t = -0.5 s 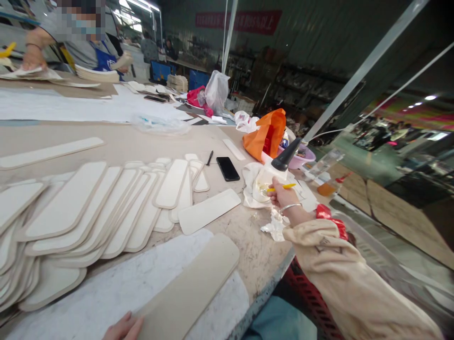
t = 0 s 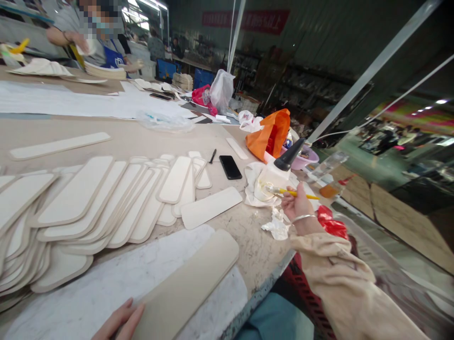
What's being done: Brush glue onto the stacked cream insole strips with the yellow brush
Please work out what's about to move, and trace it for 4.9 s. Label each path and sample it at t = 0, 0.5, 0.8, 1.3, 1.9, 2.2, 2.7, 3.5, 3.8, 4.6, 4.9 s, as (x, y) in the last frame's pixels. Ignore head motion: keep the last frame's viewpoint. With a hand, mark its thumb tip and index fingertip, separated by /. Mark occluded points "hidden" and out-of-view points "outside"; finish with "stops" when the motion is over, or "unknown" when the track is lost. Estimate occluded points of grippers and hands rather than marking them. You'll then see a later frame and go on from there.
yellow glue brush: (291, 194) (296, 207) (274, 270) (181, 325) (255, 242) (197, 325) (253, 243) outside outside (214, 310) (201, 307)
right hand: (298, 177)/(289, 191) (302, 195)/(289, 203) (272, 266)/(260, 265) (158, 339)/outside (241, 244)/(238, 246) outside (240, 247)/(238, 252) outside/(193, 337) (198, 337)/outside (196, 322)/(188, 334) (184, 318)/(179, 327)

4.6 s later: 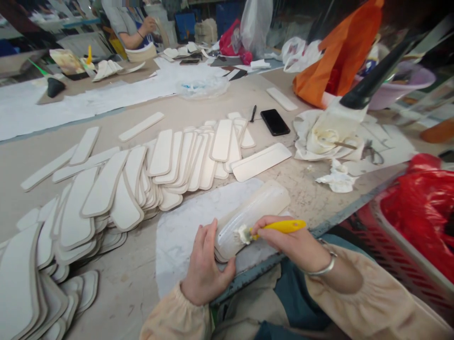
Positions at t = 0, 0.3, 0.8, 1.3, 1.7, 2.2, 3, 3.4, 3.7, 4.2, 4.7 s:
yellow glue brush: (273, 229) (263, 224) (315, 189) (274, 237) (306, 238) (359, 219) (352, 215) (360, 210) (327, 199) (308, 202) (294, 204)
thin cream insert strip: (261, 161) (261, 161) (261, 161) (261, 161) (261, 161) (261, 161) (265, 157) (279, 177) (270, 205) (259, 211) (254, 214)
left hand: (228, 254)/(216, 221) (227, 254)/(215, 222) (226, 251)/(215, 221) (227, 249)/(217, 220) (224, 248)/(216, 220) (217, 222)/(211, 208) (256, 172)/(254, 164) (251, 188)/(245, 198) (241, 218)/(240, 226) (207, 254)/(211, 248) (210, 260)/(222, 251)
right hand: (260, 233)/(255, 239) (251, 227)/(248, 233) (300, 188)/(292, 189) (268, 232)/(266, 230) (299, 239)/(284, 233) (356, 213)/(338, 204) (346, 210)/(335, 201) (351, 204)/(346, 199) (301, 192)/(316, 190) unknown

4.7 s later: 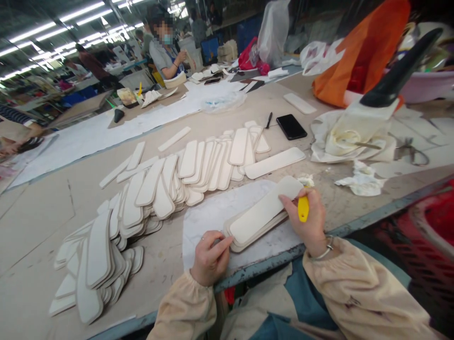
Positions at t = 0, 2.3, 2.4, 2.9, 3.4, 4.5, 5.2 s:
yellow glue brush: (304, 203) (323, 195) (328, 192) (347, 179) (333, 185) (274, 209) (342, 193)
larger beige insole strip: (262, 217) (262, 217) (262, 217) (269, 209) (270, 219) (256, 221) (265, 211)
thin cream insert strip: (264, 211) (261, 215) (261, 215) (271, 207) (271, 219) (257, 220) (267, 212)
left hand: (224, 247)/(234, 240) (219, 233)/(222, 220) (224, 226)/(223, 209) (270, 212)/(264, 215) (261, 240)/(259, 227) (239, 227)/(229, 209) (249, 195)/(230, 168)
right hand: (282, 198)/(297, 197) (300, 191)/(317, 190) (302, 190)/(321, 189) (322, 177)/(337, 175) (309, 184)/(323, 183) (263, 221)/(265, 209) (322, 197)/(331, 192)

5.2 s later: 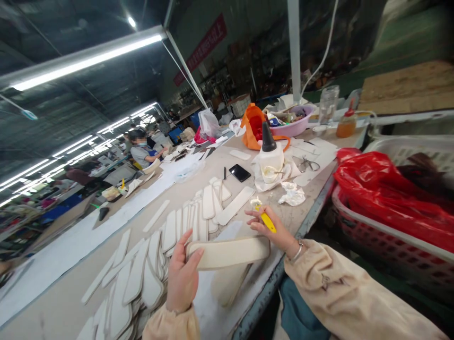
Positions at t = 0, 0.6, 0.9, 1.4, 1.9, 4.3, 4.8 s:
yellow glue brush: (265, 217) (270, 233) (272, 233) (270, 232) (268, 236) (269, 165) (275, 163)
larger beige insole strip: (228, 253) (235, 238) (236, 237) (235, 235) (210, 240) (169, 244) (169, 244)
thin cream insert strip: (228, 253) (235, 238) (236, 237) (235, 235) (210, 240) (169, 243) (169, 243)
left hand: (203, 248)/(192, 232) (224, 225)/(219, 221) (212, 220)/(209, 219) (215, 222)/(214, 222) (186, 223)/(191, 221) unknown
right hand: (254, 226)/(262, 219) (255, 241)/(265, 234) (256, 239)/(267, 233) (254, 238)/(265, 231) (255, 243)/(262, 235) (263, 168)/(272, 175) (266, 162)/(271, 168)

